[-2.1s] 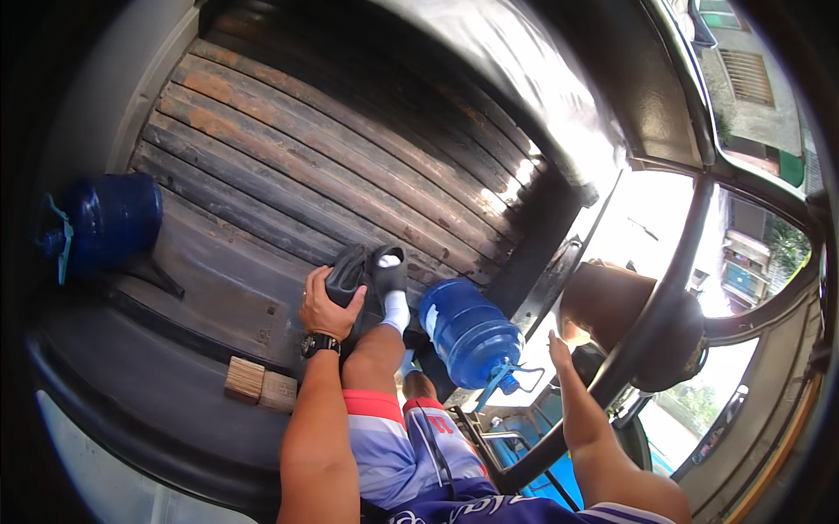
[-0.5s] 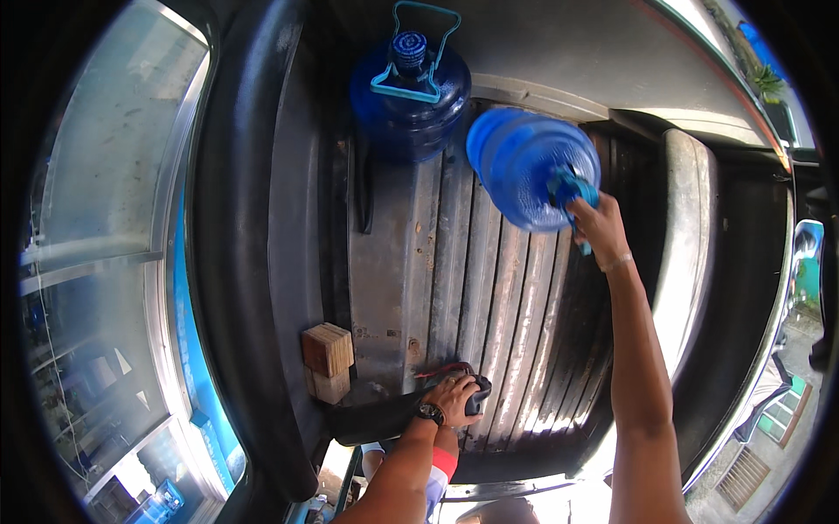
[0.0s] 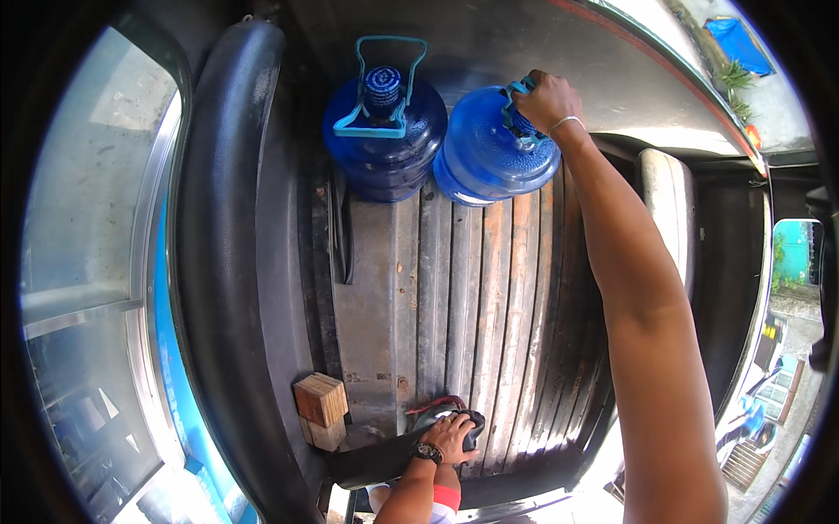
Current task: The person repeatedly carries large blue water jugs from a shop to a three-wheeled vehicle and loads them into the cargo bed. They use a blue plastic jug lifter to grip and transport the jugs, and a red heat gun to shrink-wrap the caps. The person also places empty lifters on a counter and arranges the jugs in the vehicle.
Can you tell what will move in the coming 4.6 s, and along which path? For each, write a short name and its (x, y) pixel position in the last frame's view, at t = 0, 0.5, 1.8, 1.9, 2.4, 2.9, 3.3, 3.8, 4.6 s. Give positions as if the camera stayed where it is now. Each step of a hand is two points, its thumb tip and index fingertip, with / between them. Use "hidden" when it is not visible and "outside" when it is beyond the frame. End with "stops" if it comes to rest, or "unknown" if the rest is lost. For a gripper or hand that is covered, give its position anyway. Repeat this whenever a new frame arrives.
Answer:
light blue plastic jug lifter: (524, 111) (534, 112) (499, 345) (530, 420) (498, 474) (433, 511) (450, 484) outside outside
light blue plastic jug lifter: (379, 89) (379, 89) (479, 330) (525, 422) (493, 512) (424, 493) (441, 482) outside outside
left hand: (473, 450)/(472, 422) (476, 448)/(473, 421) (468, 451)/(466, 425) (466, 449)/(463, 423) (460, 441)/(458, 417) (461, 418)/(457, 393) (486, 403)/(484, 373) (416, 488)/(418, 479) outside
right hand: (517, 90)/(530, 85) (597, 64)/(600, 85) (509, 351)/(498, 345) (540, 411)/(536, 405) (509, 510)/(504, 508) (444, 504)/(435, 496) (424, 495)/(421, 489) outside outside

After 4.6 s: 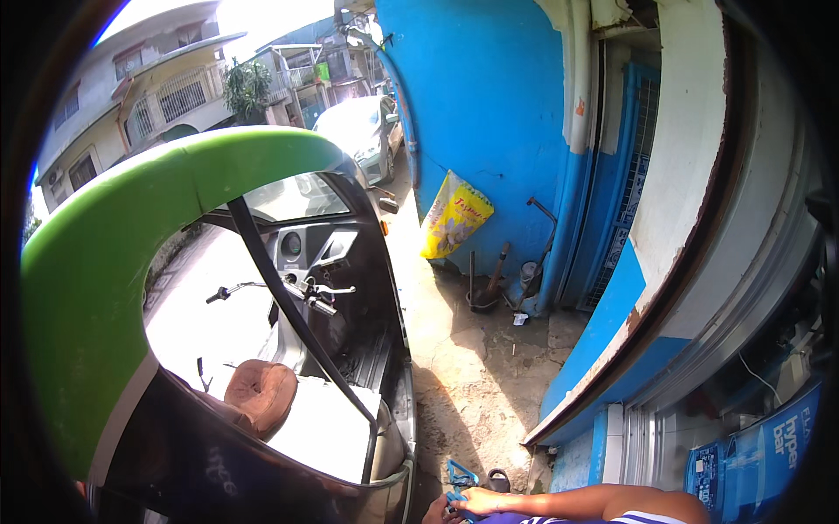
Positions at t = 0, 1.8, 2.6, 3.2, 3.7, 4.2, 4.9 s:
light blue plastic jug lifter: (460, 482) (582, 288) (614, 346) (670, 345) (680, 365) (715, 413) (710, 454)
light blue plastic jug lifter: (455, 502) (544, 282) (613, 290) (667, 303) (702, 321) (731, 358) (748, 452)
left hand: (443, 499)/(452, 500) (547, 291)/(536, 291) (616, 287)/(616, 288) (664, 294)/(662, 292) (706, 314)/(703, 314) (733, 353)/(731, 356) (754, 444)/(751, 450)
right hand: (449, 502)/(457, 501) (596, 287)/(587, 291) (615, 345)/(608, 357) (675, 355)/(674, 362) (679, 370)/(675, 380) (715, 419)/(712, 427) (708, 456)/(706, 461)

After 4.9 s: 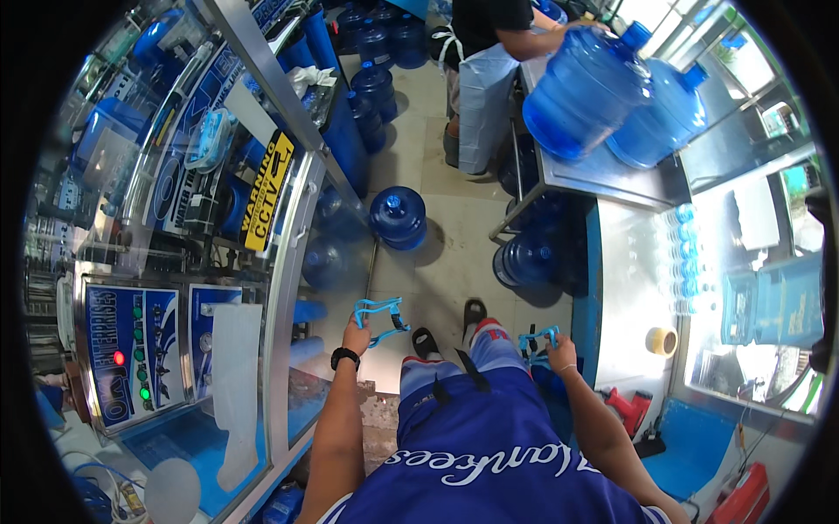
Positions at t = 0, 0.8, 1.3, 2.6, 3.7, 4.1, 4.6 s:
light blue plastic jug lifter: (537, 346) (464, 206) (410, 156) (339, 216) (375, 197) (397, 170) (404, 140)
light blue plastic jug lifter: (380, 320) (377, 363) (404, 236) (434, 240) (406, 211) (407, 209) (361, 219)
large blue water jug: (330, 210) (330, 210) (330, 210) (340, 204) (367, 190) (389, 173) (393, 152)
left hand: (366, 329)/(364, 319) (377, 363)/(364, 361) (402, 242)/(385, 233) (431, 239)/(411, 234) (392, 203)/(387, 211) (394, 202)/(386, 210) (369, 212)/(344, 224)
right hand: (548, 345)/(548, 337) (473, 205)/(468, 198) (415, 161)/(408, 158) (344, 218)/(340, 220) (375, 204)/(376, 205) (394, 171)/(396, 173) (399, 135)/(402, 136)

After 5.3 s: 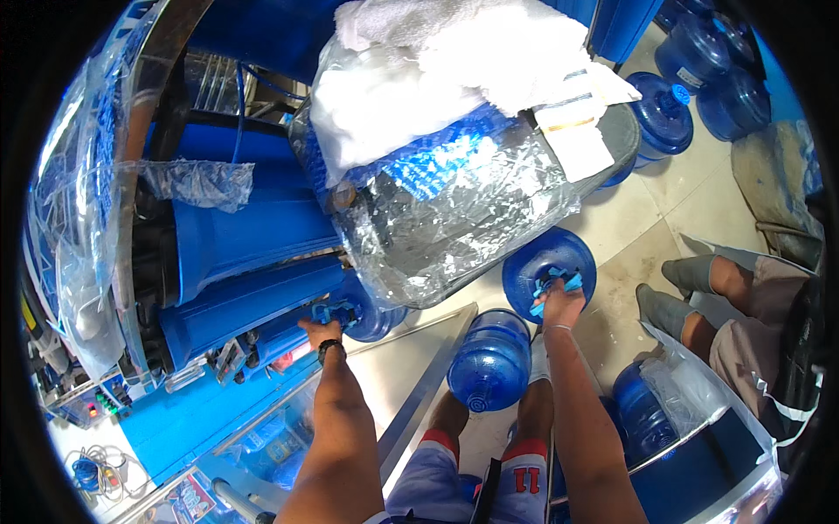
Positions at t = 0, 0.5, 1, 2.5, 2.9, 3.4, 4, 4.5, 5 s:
light blue plastic jug lifter: (556, 292) (554, 288) (554, 282) (634, 322) (636, 319) (637, 322) (642, 324) (639, 323) (636, 320)
light blue plastic jug lifter: (333, 314) (350, 325) (428, 308) (530, 319) (537, 323) stops
large blue water jug: (549, 272) (552, 279) (566, 285) (640, 332) (638, 330) (636, 330) (632, 319) (627, 316) (637, 321)
large blue water jug: (366, 309) (382, 304) (434, 291) (533, 293) stops
aluminium-framed glass door: (404, 419) (404, 419) (404, 419) (404, 419) (404, 419) (366, 369) (342, 334) (335, 333) (339, 343)
left hand: (335, 321)/(304, 317) (355, 315)/(354, 319) (435, 327)/(420, 320) (527, 303)/(518, 307) (492, 361)/(486, 348) (418, 360)/(424, 346) (404, 323)/(407, 315) (408, 321)/(412, 314) (485, 355)/(527, 347)
right hand: (557, 278)/(554, 283) (554, 275)/(549, 283) (550, 272)/(547, 279) (630, 320)/(633, 326) (631, 316)/(636, 322) (633, 323)/(637, 328) (638, 324)/(642, 329) (635, 322)/(640, 330) (633, 319)/(637, 325)

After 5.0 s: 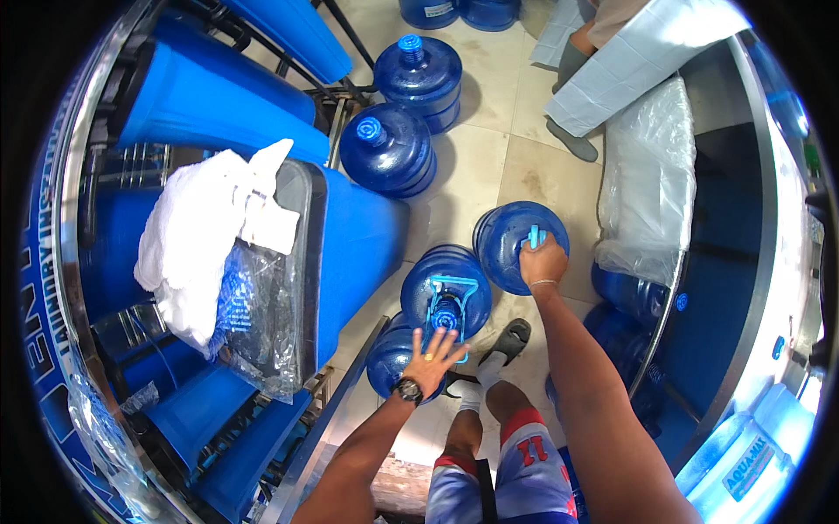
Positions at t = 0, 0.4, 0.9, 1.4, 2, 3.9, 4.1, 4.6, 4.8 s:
light blue plastic jug lifter: (535, 240) (529, 241) (531, 251) (540, 347) (535, 420) (393, 520) outside outside outside
light blue plastic jug lifter: (450, 314) (442, 305) (457, 324) (443, 311) (440, 305) (539, 472) (531, 494) (513, 510) (513, 519)
large blue water jug: (520, 246) (525, 246) (533, 254) (539, 296) (537, 382) (402, 520) outside outside outside
large blue water jug: (446, 291) (445, 292) (449, 298) (445, 293) (444, 290) (528, 436) (520, 462) (509, 484) (514, 493)
left hand: (441, 368)/(462, 339) (461, 309)/(435, 293) (471, 331)/(467, 343) (453, 305)/(443, 308) (443, 303)/(439, 304) (536, 470)/(534, 458) (529, 491)/(526, 483) (499, 510)/(502, 502) (499, 519)/(503, 512)
right hand: (530, 241)/(540, 241) (523, 243)/(534, 245) (526, 255)/(534, 254) (530, 351)/(534, 356) (534, 418)/(533, 430) (399, 521)/(394, 514) outside outside outside

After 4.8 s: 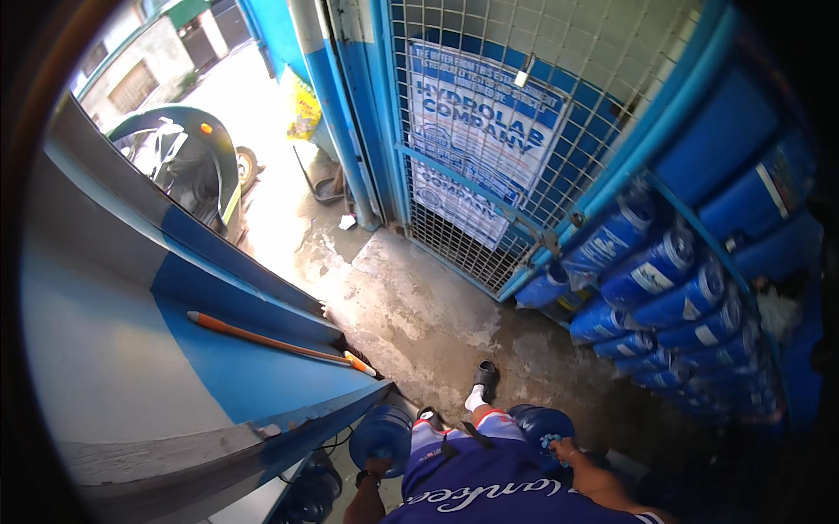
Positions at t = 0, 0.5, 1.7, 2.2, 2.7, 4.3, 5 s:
light blue plastic jug lifter: (553, 445) (564, 382) hidden hidden hidden (184, 276) hidden
light blue plastic jug lifter: (379, 455) (400, 415) (324, 269) (289, 248) (253, 266) (221, 383) (181, 397)
large blue water jug: (540, 434) (548, 369) hidden (417, 221) hidden (184, 293) (188, 312)
large blue water jug: (381, 439) (405, 409) (333, 264) (290, 243) (252, 265) (218, 379) (180, 399)
left hand: (394, 461)/(390, 457) (403, 426)/(401, 426) (331, 268)/(329, 279) (295, 246)/(295, 257) (256, 260)/(260, 269) (217, 374)/(224, 375) (177, 390)/(185, 396)
right hand: (547, 444)/(551, 451) (564, 387)/(566, 391) (465, 264)/(471, 271) (424, 229)/(433, 235) (336, 187)/(345, 192) (183, 276)/(187, 272) (187, 304)/(193, 300)

